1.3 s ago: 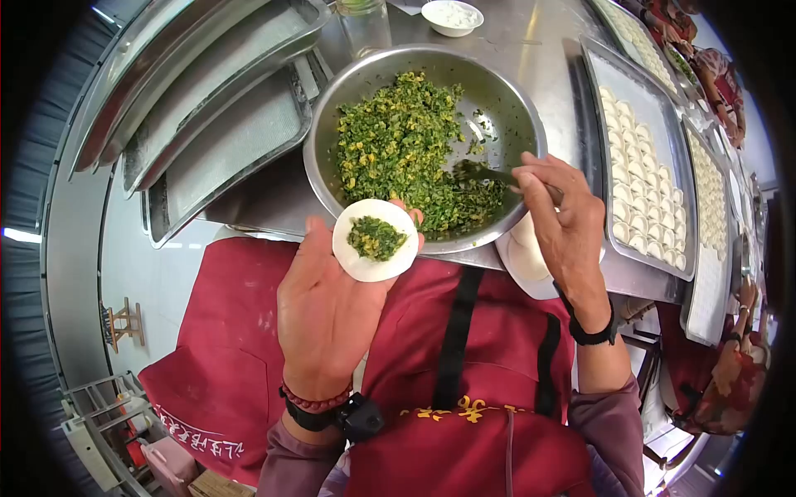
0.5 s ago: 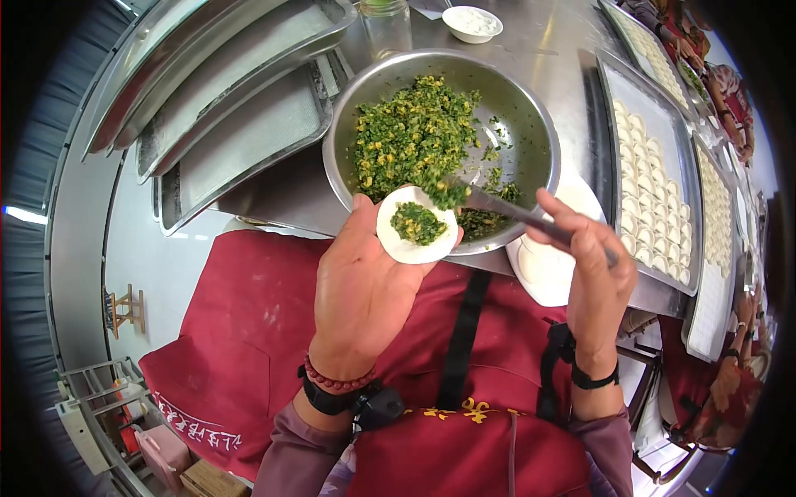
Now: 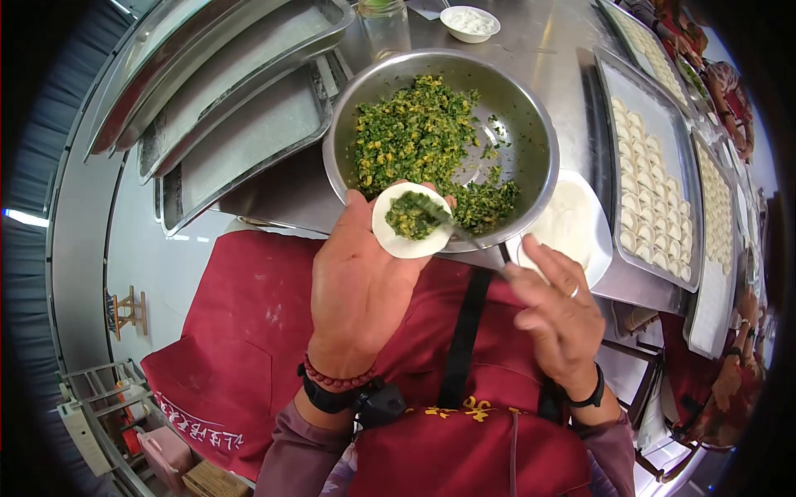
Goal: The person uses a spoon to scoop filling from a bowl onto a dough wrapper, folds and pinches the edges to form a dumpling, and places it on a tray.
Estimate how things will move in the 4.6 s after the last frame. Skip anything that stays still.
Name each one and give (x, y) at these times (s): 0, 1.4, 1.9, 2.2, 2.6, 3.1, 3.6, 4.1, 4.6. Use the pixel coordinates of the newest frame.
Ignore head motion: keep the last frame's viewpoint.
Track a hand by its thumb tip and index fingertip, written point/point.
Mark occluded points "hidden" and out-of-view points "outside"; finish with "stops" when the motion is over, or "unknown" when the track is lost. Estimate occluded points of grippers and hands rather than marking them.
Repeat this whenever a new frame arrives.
metal spoon: (470, 239) (518, 223) stops
round dough wrapper with green filling: (412, 220) (527, 306) (572, 306) (572, 306) (586, 308) (565, 310) (573, 300) (580, 304) (581, 305)
left hand: (354, 192)/(400, 163) (506, 256)/(540, 275) (550, 258)/(583, 274) (547, 260)/(581, 269) (591, 310)/(591, 285) (581, 322)/(583, 288) (564, 305)/(574, 278) (568, 310)/(578, 277) (570, 308)/(581, 279)
right hand: (508, 319)/(515, 282) (578, 307)/(594, 270) (570, 343)/(582, 317) (574, 341)/(581, 324) (584, 323)/(587, 314) (580, 310)/(583, 297) (582, 312)/(585, 273) (593, 311)/(581, 285) (590, 312)/(590, 284)

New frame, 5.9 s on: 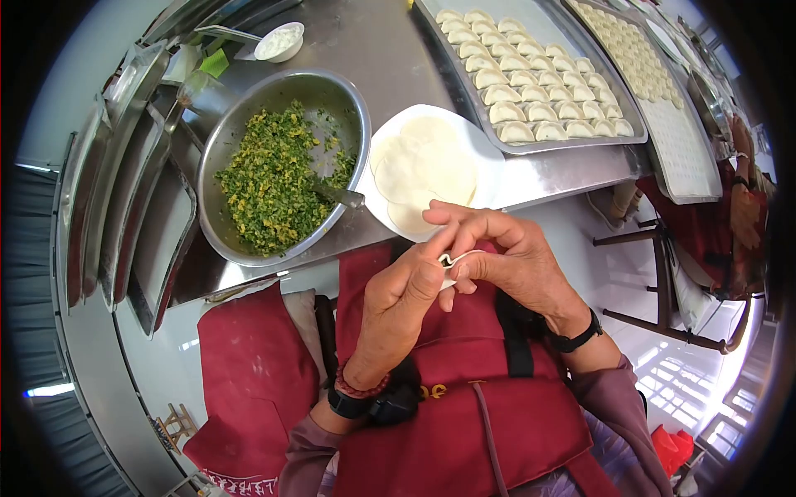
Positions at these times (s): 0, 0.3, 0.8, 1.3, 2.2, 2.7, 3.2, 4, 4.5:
round dough wrapper with green filling: (449, 267) (448, 280) (432, 268) (434, 271) (424, 266) (425, 269) (436, 245) (443, 252) (444, 255)
left hand: (435, 261)/(457, 227) (415, 252)/(453, 226) (381, 226)/(448, 228) (383, 224)/(444, 223) (408, 231)/(449, 223) (397, 229)/(443, 222) (400, 230)/(440, 223) (410, 239)/(451, 231) (386, 227)/(453, 222)
right hand: (454, 259)/(449, 240) (461, 272)/(453, 265) (451, 269)/(452, 260) (444, 273)/(430, 252) (438, 265)/(435, 253) (436, 263)/(429, 248) (438, 253)/(426, 241) (436, 260)/(425, 241) (442, 264)/(424, 252)

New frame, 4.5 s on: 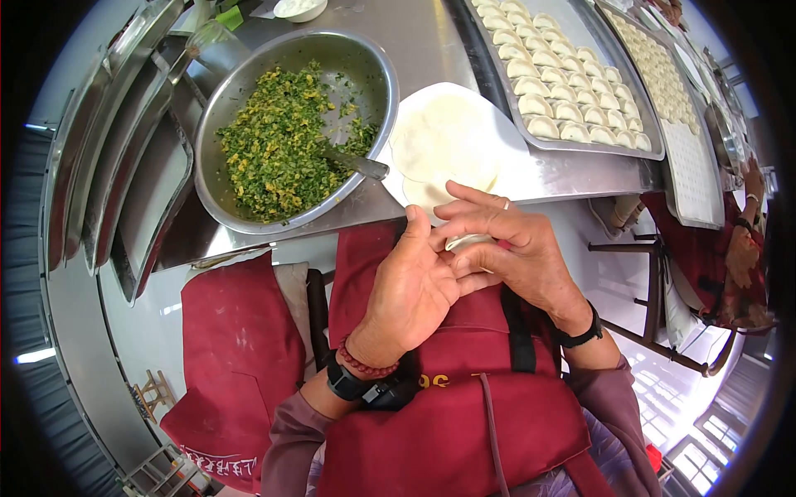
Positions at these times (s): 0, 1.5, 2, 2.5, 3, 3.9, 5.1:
left hand: (408, 205)/(477, 208) (391, 207)/(476, 205) (383, 210)/(464, 200) (391, 208)/(463, 202) (397, 209)/(467, 201) (406, 207)/(461, 194) (421, 198)/(456, 181)
right hand: (462, 251)/(445, 236) (458, 252)/(450, 239) (458, 244)/(450, 222) (464, 242)/(452, 221) (466, 252)/(460, 228) (464, 261)/(460, 213) (492, 241)/(489, 216)

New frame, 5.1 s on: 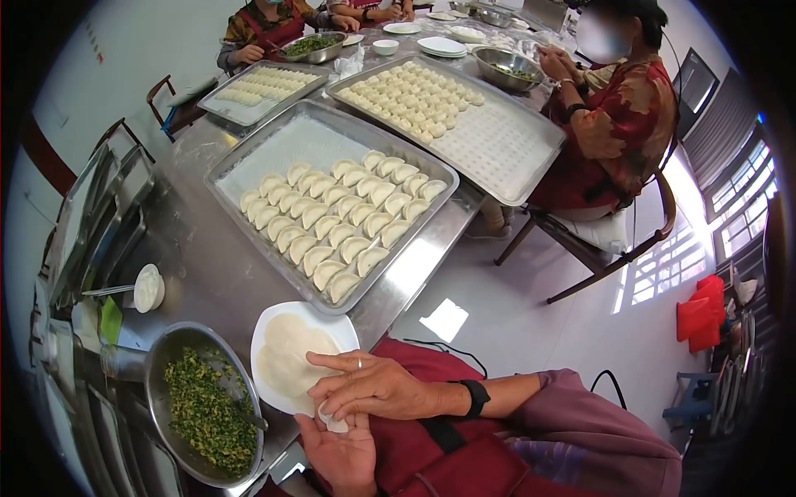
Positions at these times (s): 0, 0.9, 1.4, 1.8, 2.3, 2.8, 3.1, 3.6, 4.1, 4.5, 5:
round dough wrapper with green filling: (333, 419) (341, 414) (371, 434) (374, 429) (337, 416) (320, 225) (334, 150) (332, 161) stops
left hand: (296, 417)/(308, 389) (305, 413)/(330, 380) (310, 420)/(355, 391) (308, 420)/(362, 392) (280, 403)/(342, 380) (294, 431)/(327, 425) (297, 435)/(323, 431) (294, 438)/(316, 431) (297, 438)/(325, 434) (297, 426)/(321, 423) (273, 437)/(292, 419)
right hand: (345, 419)/(331, 408) (353, 402)/(343, 398) (382, 442)/(374, 436) (381, 441)/(372, 435) (344, 415)/(337, 410) (311, 213)/(309, 214) (321, 146)/(320, 147) (323, 160)/(319, 162) (326, 155)/(318, 152) (296, 269)/(283, 264) (286, 353)/(275, 340)

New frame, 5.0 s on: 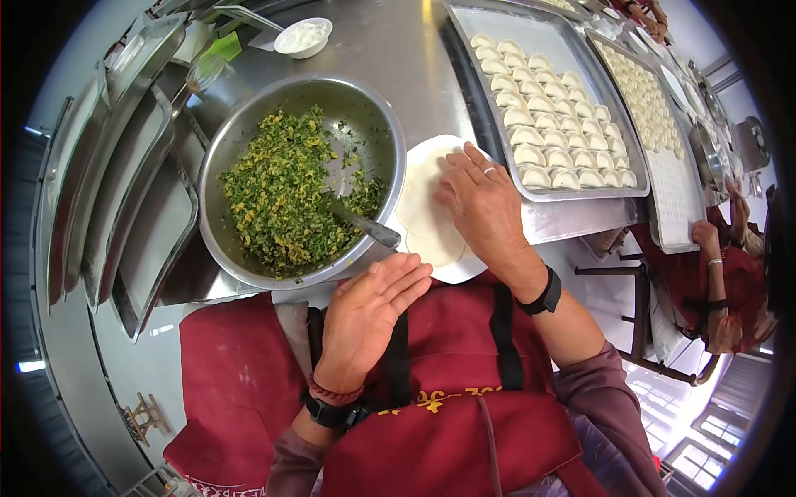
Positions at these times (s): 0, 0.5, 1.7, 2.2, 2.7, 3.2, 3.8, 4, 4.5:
metal spoon: (366, 225) (366, 225) (366, 225) (366, 225) (366, 225) (347, 220) (365, 162) (344, 195) (340, 195)
round dough wrapper: (432, 189) (432, 189) (441, 195) (471, 195) (413, 265) (311, 311) (278, 311) (274, 312) (275, 305)
left hand: (371, 263)/(405, 257) (359, 259)/(398, 250) (359, 265)/(392, 253) (384, 254)/(422, 248) (397, 276)/(418, 250) (288, 311)/(311, 285) (255, 314)/(274, 285) (248, 315)/(267, 285) (240, 309)/(266, 277)
right hand: (446, 189)/(450, 170) (445, 190)/(444, 171) (411, 212)/(406, 196) (510, 175)/(489, 166) (447, 248)/(429, 219) (375, 263)/(363, 227) (371, 157)/(382, 144) (347, 176)/(357, 175) (349, 165)/(340, 180)

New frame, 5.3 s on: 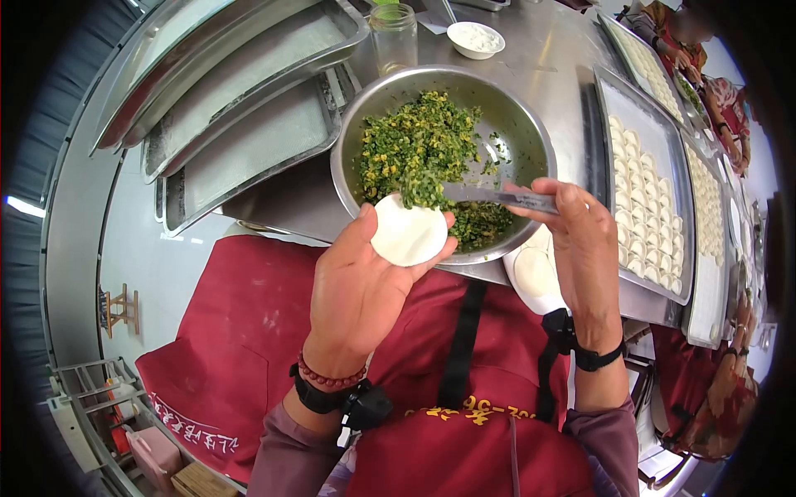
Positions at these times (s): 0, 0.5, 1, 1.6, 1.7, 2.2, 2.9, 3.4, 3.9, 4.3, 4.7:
metal spoon: (488, 195) (452, 258) (455, 268) (447, 276) (451, 277) (481, 253) (515, 239) stops
round dough wrapper: (408, 230) (412, 224) (409, 231) (409, 233) (412, 235) (408, 292) (478, 306) (507, 306) (518, 302) (520, 312) (514, 313)
left hand: (367, 204)/(413, 190) (375, 197)/(410, 178) (369, 203)/(409, 180) (357, 198)/(405, 177) (357, 201)/(407, 179) (352, 261)/(413, 255) (439, 260)/(490, 277) (471, 256)/(517, 278) (484, 260)/(527, 269) (537, 328)/(535, 290) (531, 323)/(532, 291)
right hand: (567, 185)/(531, 187) (482, 319)/(479, 297) (492, 325)/(487, 311) (490, 329)/(484, 319) (494, 330)/(486, 320) (506, 267)/(500, 249) (530, 278)/(541, 245) (526, 335)/(537, 315) (528, 331)/(536, 321) (529, 320)/(534, 314) (528, 314)/(531, 303)

